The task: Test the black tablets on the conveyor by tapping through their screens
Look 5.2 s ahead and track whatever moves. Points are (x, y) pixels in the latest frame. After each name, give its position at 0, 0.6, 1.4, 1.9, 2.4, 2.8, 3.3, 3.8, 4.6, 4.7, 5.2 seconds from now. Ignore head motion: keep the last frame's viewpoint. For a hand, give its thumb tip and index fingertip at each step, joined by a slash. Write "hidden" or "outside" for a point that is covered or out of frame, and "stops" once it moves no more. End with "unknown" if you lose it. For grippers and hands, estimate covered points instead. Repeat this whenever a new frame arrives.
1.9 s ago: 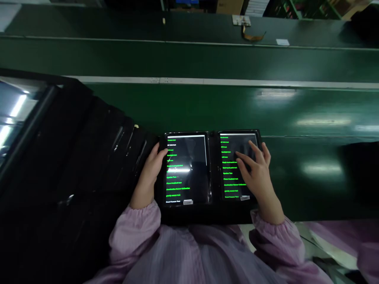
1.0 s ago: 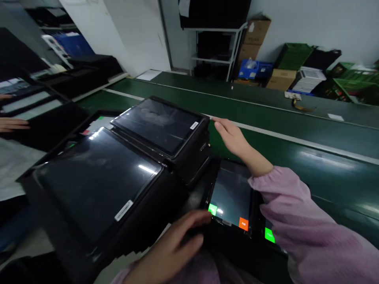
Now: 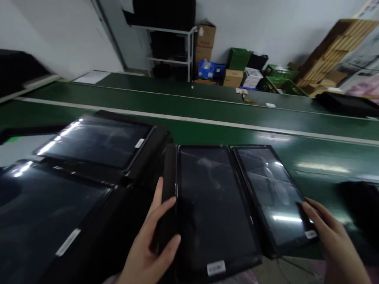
black tray holding two tablets: (240, 201) (223, 190) (229, 193) (226, 191) (227, 187) stops
left hand: (173, 229)/(166, 194) (220, 171)/(215, 157) (205, 170)/(199, 160) (185, 204)/(170, 180) (189, 210)/(174, 182) (187, 187)/(171, 170) (190, 209)/(173, 180) (191, 193)/(173, 174) (188, 201)/(177, 183) (188, 202)/(177, 183) (184, 199)/(179, 183)
right hand: (298, 201)/(297, 202) (257, 178)/(259, 171) (274, 189)/(270, 178) (275, 218)/(262, 216) (268, 220)/(255, 220) (272, 211)/(259, 204) (268, 222)/(254, 220) (265, 211)/(255, 205) (262, 218)/(253, 223) (262, 216)/(254, 219) (252, 216)/(241, 215)

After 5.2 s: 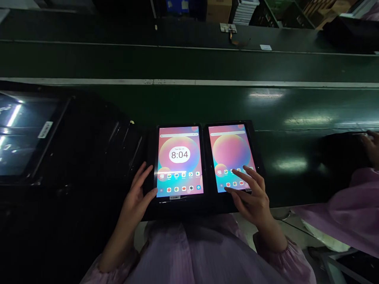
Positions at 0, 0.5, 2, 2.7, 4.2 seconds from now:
left hand: (156, 183)/(151, 165) (160, 183)/(152, 163) (147, 165)/(145, 155) (149, 163)/(147, 157) (153, 163)/(153, 153)
right hand: (233, 188)/(222, 189) (239, 186)/(226, 185) (245, 151)/(236, 147) (225, 164)/(216, 162) (196, 155)/(189, 152)

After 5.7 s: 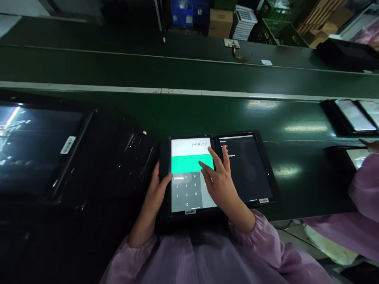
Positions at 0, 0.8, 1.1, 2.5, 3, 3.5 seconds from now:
left hand: (170, 171)/(162, 158) (173, 150)/(170, 141) (175, 150)/(169, 142) (172, 150)/(166, 142) (172, 146)/(168, 144) (173, 151)/(170, 141)
right hand: (207, 169)/(199, 163) (255, 161)/(245, 154) (261, 167)/(249, 159) (242, 155)/(236, 148) (251, 157)/(243, 151) (244, 162)/(236, 156)

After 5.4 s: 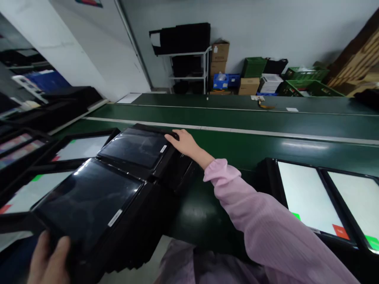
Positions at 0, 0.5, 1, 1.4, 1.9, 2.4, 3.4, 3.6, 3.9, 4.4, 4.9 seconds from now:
black tray holding two tablets: (115, 175) (168, 206) (225, 218) (233, 212) (233, 211) (231, 210) (225, 210) (226, 211) (225, 212) stops
right hand: (163, 135)/(169, 131) (224, 200)/(222, 193) (268, 220)/(265, 219) (274, 224)/(279, 217) (273, 226)/(277, 220) (266, 201)/(274, 195) (262, 195)/(262, 191) (268, 207)/(268, 202) (269, 212)/(268, 208) (270, 223)/(267, 219) (261, 220)/(258, 213)

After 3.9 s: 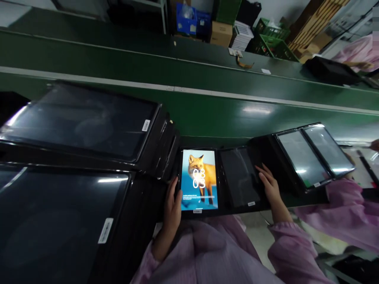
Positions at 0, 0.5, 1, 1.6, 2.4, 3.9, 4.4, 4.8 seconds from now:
black tray holding two tablets: (219, 180) (222, 184) (220, 182) (219, 183) (220, 172) stops
left hand: (178, 187)/(178, 176) (177, 192)/(175, 180) (184, 193)/(175, 177) (179, 196)/(172, 182) (189, 190)/(172, 175) (182, 194)/(176, 184) stops
right hand: (258, 171)/(253, 167) (259, 180)/(252, 176) (252, 180)/(246, 173) (249, 210)/(260, 187) (244, 188)/(260, 170) (244, 192)/(235, 189) (242, 186)/(234, 185) (251, 176)/(242, 175)

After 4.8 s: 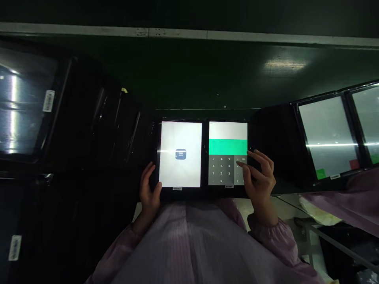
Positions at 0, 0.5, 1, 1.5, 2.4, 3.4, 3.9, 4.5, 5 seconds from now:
left hand: (160, 179)/(154, 165) (157, 180)/(156, 167) (156, 179)/(155, 168) (155, 180)/(156, 169) (148, 184)/(154, 169) (159, 156)/(157, 144) (163, 155)/(158, 143) (160, 155)/(158, 143) (158, 157)/(158, 147)
right hand: (244, 164)/(233, 162) (243, 153)/(235, 149) (245, 157)/(235, 153) (219, 163)/(212, 160) (240, 152)/(233, 148) (197, 154)/(189, 149) (190, 159)/(182, 154) (194, 151)/(188, 148) (226, 142)/(220, 137)

